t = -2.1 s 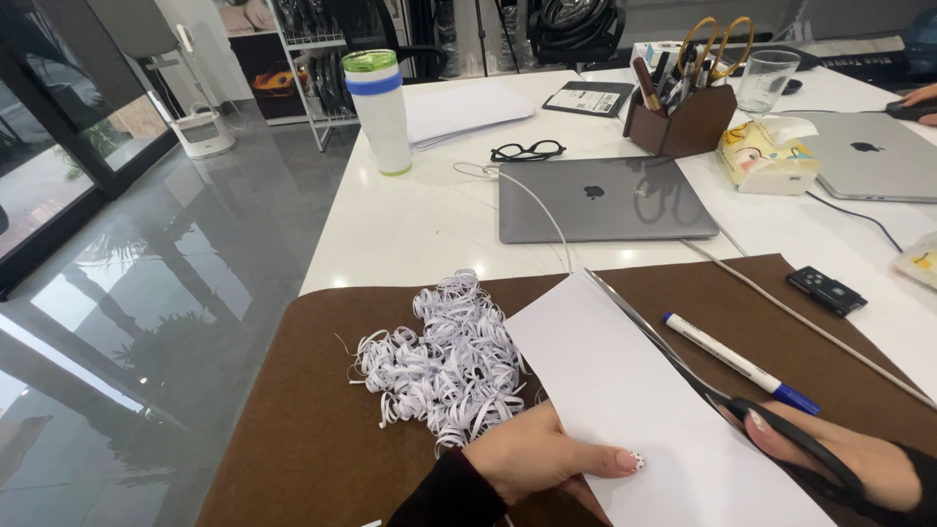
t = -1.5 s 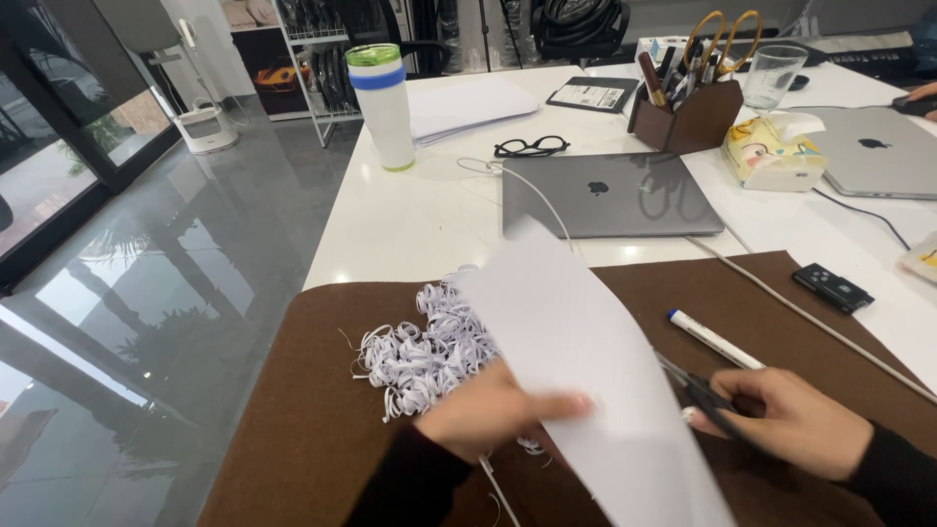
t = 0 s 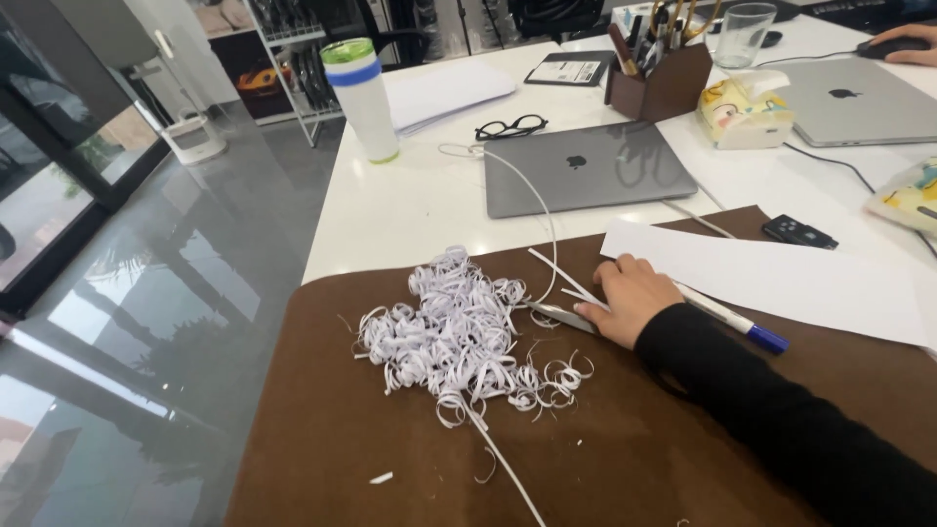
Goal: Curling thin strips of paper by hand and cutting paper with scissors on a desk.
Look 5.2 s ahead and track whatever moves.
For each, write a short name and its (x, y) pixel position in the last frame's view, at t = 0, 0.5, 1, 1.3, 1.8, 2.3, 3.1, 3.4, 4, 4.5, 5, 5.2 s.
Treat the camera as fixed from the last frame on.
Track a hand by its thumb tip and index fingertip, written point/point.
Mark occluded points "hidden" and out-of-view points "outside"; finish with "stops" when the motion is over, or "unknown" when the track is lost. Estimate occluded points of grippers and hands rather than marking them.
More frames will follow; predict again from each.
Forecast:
black-handled scissors: (589, 325) (614, 331) stops
thin white paper strip: (565, 275) (559, 261) (587, 294) (555, 315) (566, 303) (548, 290) (548, 285) (564, 295) (563, 283) (569, 289) (571, 291) (576, 277)
left hand: outside/(732, 13) (522, 79)/(529, 96) unknown
right hand: (586, 309)/(600, 283) (603, 278)/(600, 276) (595, 289)/(585, 287) (579, 299)/(571, 300) (574, 298)/(568, 302) (664, 229)/(658, 221) (652, 247)/(646, 244) (572, 291)/(559, 287) (633, 249)/(623, 239) (597, 273)/(588, 275) (583, 286)/(571, 287) (626, 263)/(617, 265)

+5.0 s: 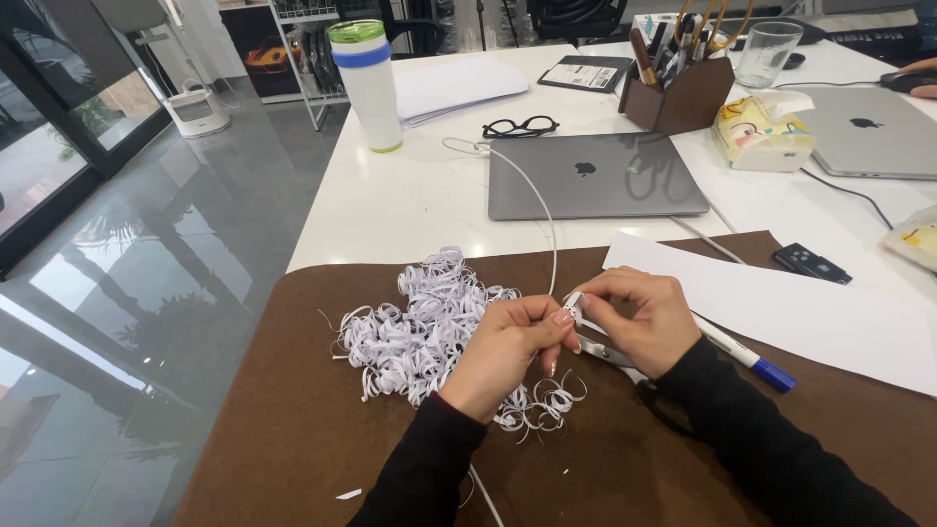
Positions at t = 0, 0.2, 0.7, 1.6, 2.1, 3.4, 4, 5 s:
thin white paper strip: (572, 305) (580, 290) (575, 294) (538, 298) (576, 294) (576, 308) (572, 317) (574, 319)
left hand: (574, 310)/(580, 341) (562, 300)/(571, 331) (560, 308)/(576, 336) (522, 290)/(540, 315) (521, 267)/(563, 315) (571, 311)/(571, 328) (576, 316)/(575, 334) (577, 311)/(579, 327)
right hand: (584, 299)/(572, 300) (631, 279)/(620, 280) (596, 292)/(591, 292) (652, 281)/(642, 264) (587, 297)/(579, 297) (591, 292)/(583, 292) (576, 307)/(568, 306) (597, 287)/(590, 285)

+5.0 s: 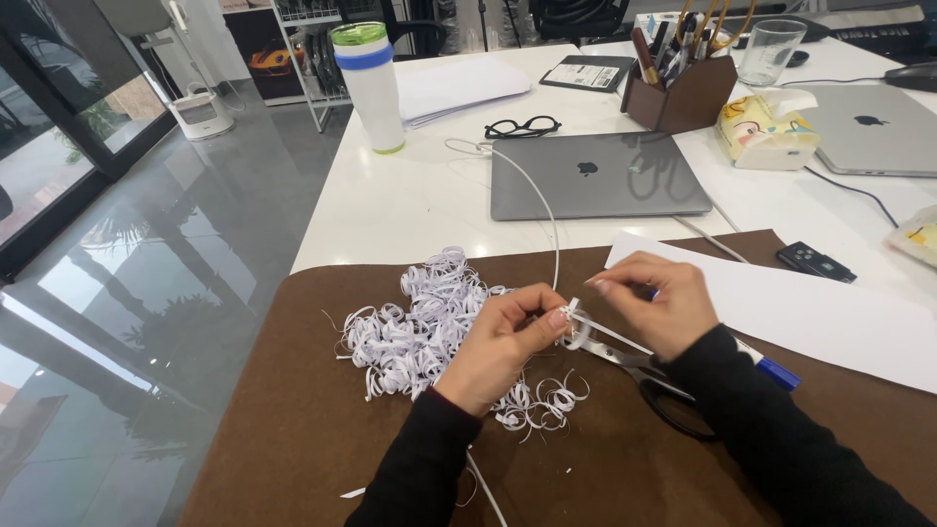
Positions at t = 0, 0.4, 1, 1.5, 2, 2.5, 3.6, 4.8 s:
thin white paper strip: (575, 318) (567, 313) (541, 361) hidden hidden hidden hidden hidden
thin white paper strip: (618, 337) (618, 337) (618, 337) (585, 324) (586, 322) (576, 316) (573, 319) (567, 296)
left hand: (579, 309)/(580, 326) (566, 304)/(565, 326) (535, 299)/(516, 284) (551, 314)/(545, 304) (558, 321)/(556, 312) (570, 315)/(567, 340) (576, 324)/(576, 342) (558, 305)/(561, 321)
right hand: (599, 286)/(592, 283) (583, 304)/(571, 289) (612, 339)/(615, 334) (608, 337)/(609, 333) (617, 345)/(606, 324) (584, 321)/(571, 297) (579, 309)/(562, 301) (617, 269)/(607, 249)

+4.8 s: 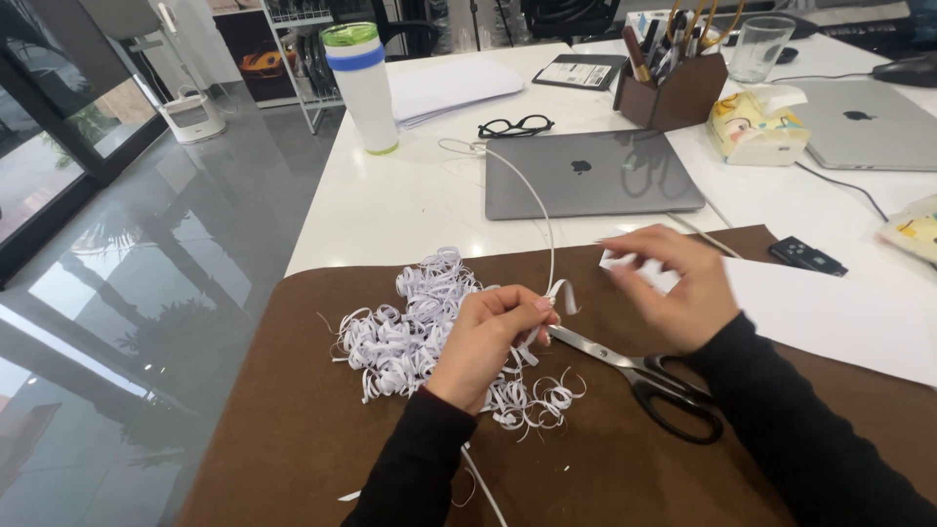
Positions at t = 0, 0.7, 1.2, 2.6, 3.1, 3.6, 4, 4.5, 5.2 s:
thin white paper strip: (561, 296) (570, 308) (559, 292) (558, 332) (567, 314) (561, 305) (567, 332) (556, 320) (577, 305)
left hand: (553, 304)/(557, 320) (567, 312)/(573, 329) (555, 310)/(552, 322) (560, 295)/(568, 323) (542, 279)/(551, 310) (563, 296)/(567, 322) (567, 300)/(570, 330) (549, 291)/(556, 316) (571, 308)/(571, 335)
right hand: (611, 267)/(601, 247) (579, 298)/(570, 299) (597, 279)/(589, 276) (568, 312)/(560, 312) (599, 284)/(587, 282) (567, 313)/(555, 309) (569, 313)/(560, 315) (621, 267)/(611, 263) (592, 293)/(585, 291)

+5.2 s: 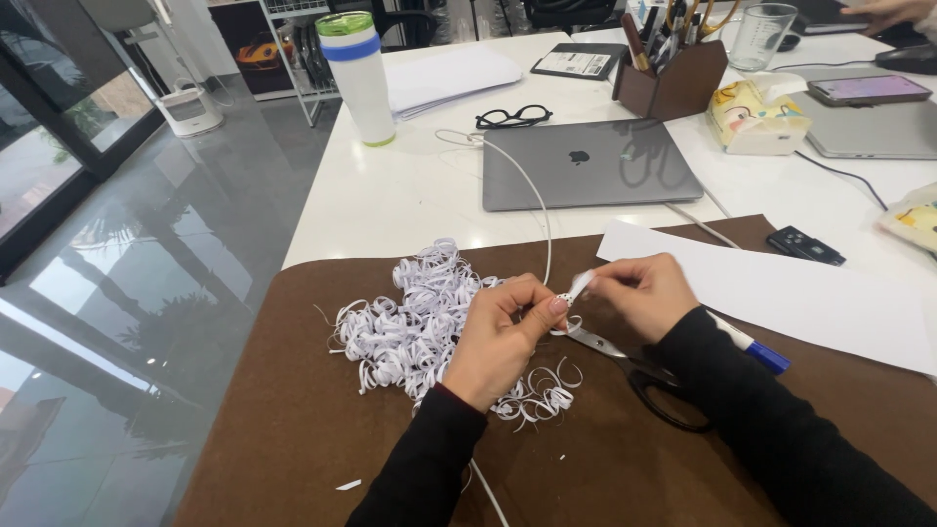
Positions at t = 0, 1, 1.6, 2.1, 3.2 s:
left hand: (567, 296)/(567, 324) (562, 291)/(562, 316) (565, 295)/(567, 321) (568, 290)/(572, 321) (519, 289)/(505, 257)
right hand: (590, 282)/(583, 280) (570, 289)/(561, 290) (564, 295)/(555, 297) (556, 304)/(544, 285) (732, 303)/(731, 262)

